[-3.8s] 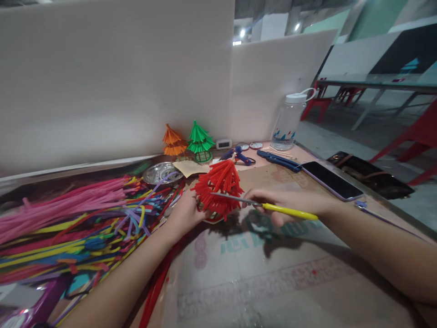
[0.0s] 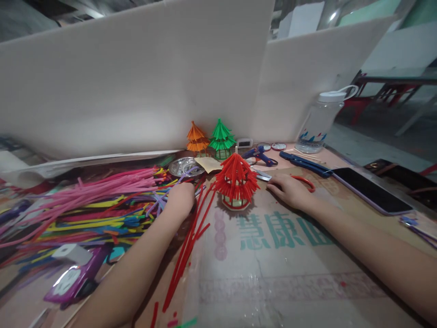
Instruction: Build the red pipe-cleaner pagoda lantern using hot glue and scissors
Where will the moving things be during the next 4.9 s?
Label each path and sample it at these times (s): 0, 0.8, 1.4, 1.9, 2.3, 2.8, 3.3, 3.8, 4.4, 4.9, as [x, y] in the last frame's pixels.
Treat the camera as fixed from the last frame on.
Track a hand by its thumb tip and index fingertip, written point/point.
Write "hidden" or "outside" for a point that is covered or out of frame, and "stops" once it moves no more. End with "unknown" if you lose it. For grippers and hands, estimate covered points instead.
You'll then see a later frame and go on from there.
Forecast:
left hand: [189, 193]/[189, 196] [204, 189]/[200, 182] [226, 182]/[225, 186] [220, 155]/[216, 172] [223, 159]/[222, 158] [233, 163]/[236, 160] [233, 168]/[233, 160] [236, 177]/[236, 160] stops
right hand: [268, 185]/[268, 188] [268, 185]/[267, 189] [269, 180]/[258, 171] [251, 185]/[252, 197] [243, 186]/[250, 198] [239, 195]/[239, 207] [236, 193]/[235, 203] [235, 194]/[236, 203] [235, 199]/[237, 207] [235, 194]/[241, 203]

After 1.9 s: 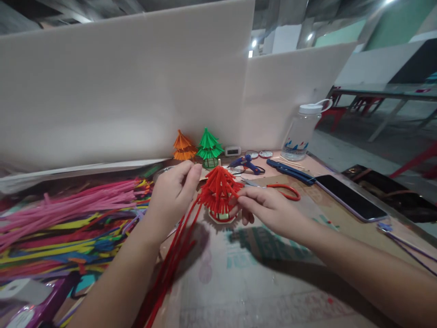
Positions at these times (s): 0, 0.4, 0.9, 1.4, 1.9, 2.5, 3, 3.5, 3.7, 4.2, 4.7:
left hand: [200, 169]/[197, 187] [205, 172]/[206, 170] [216, 176]/[219, 172] [216, 182]/[216, 172] [220, 191]/[219, 172] [222, 191]/[218, 173] [220, 190]/[220, 173] [217, 183]/[220, 175] [215, 182]/[218, 173] [221, 189]/[219, 175] [217, 187]/[220, 175]
right hand: [234, 200]/[236, 211] [226, 201]/[234, 212] [223, 209]/[224, 222] [220, 207]/[219, 218] [219, 207]/[221, 217] [220, 213]/[221, 223] [220, 208]/[225, 219] [220, 205]/[224, 217] [219, 210]/[220, 220] [220, 209]/[224, 220] [218, 209]/[224, 220]

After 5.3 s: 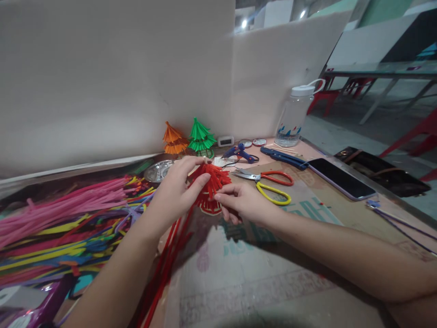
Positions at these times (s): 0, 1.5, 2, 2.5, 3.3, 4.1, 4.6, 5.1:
red pipe-cleaner pagoda lantern: [212, 187] [209, 185] [208, 188] [203, 186] [204, 187] stops
blue hot glue gun: [239, 150] [238, 150] [247, 145] [262, 175] [248, 187] [250, 192] stops
left hand: [208, 174]/[209, 164] [189, 157]/[192, 153] [204, 164]/[206, 165] [194, 160]/[193, 163] [198, 163]/[198, 164] stops
right hand: [212, 197]/[219, 208] [243, 158]/[243, 151] [242, 151]/[243, 152] [241, 187]/[241, 187] [233, 200]/[240, 188] [234, 204]/[236, 191] [237, 203]/[236, 191] [238, 205]/[237, 193]

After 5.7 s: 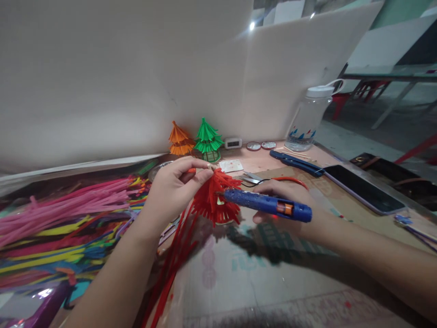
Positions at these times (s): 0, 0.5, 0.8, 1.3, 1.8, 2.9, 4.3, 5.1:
blue hot glue gun: [267, 205] [270, 202] [268, 200] [268, 201] [267, 202] [262, 204] [262, 206] [288, 176]
left hand: [210, 171]/[212, 171] [211, 173]/[209, 174] [209, 170]/[205, 171] stops
right hand: [251, 217]/[252, 202] [251, 214]/[252, 199] [255, 210]/[254, 200] [252, 211]/[250, 192] [251, 212]/[251, 192] [251, 215]/[249, 197] [250, 217]/[246, 197] [267, 189]/[274, 173]

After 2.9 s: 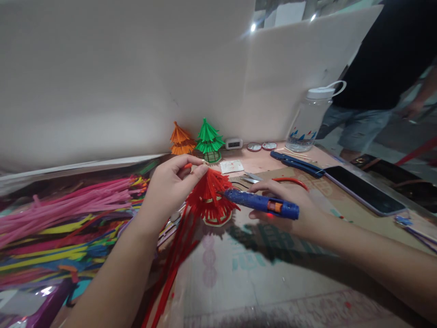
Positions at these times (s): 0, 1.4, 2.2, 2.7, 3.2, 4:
red pipe-cleaner pagoda lantern: [213, 197] [214, 196] [216, 196] [221, 202] [219, 208] [219, 208]
blue hot glue gun: [262, 203] [262, 205] [287, 176] [258, 161] [246, 155] [249, 156]
short red pipe-cleaner piece: [188, 167] [189, 167] [187, 166] [191, 167] [182, 161] [220, 182]
left hand: [204, 168]/[204, 169] [206, 168]/[205, 169] [206, 168]/[205, 170] [206, 162]/[209, 163] [191, 160]/[214, 167] [227, 188]/[233, 183]
right hand: [250, 214]/[249, 197] [250, 216]/[246, 196] [267, 188]/[274, 173] unknown

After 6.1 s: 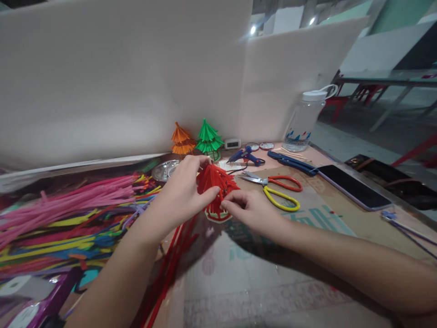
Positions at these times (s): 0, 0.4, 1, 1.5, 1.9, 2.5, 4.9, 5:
left hand: [216, 185]/[213, 164] [215, 185]/[213, 166] [215, 185]/[213, 167] [217, 185]/[214, 165] [218, 179]/[214, 168] [217, 179]/[214, 166] [213, 192]/[223, 167] [215, 194]/[222, 166]
right hand: [222, 203]/[222, 212] [221, 205]/[220, 211] [220, 203]/[219, 209] [220, 202]/[220, 207] [220, 201]/[222, 209] [218, 201]/[221, 209] [278, 192]/[275, 186] unknown

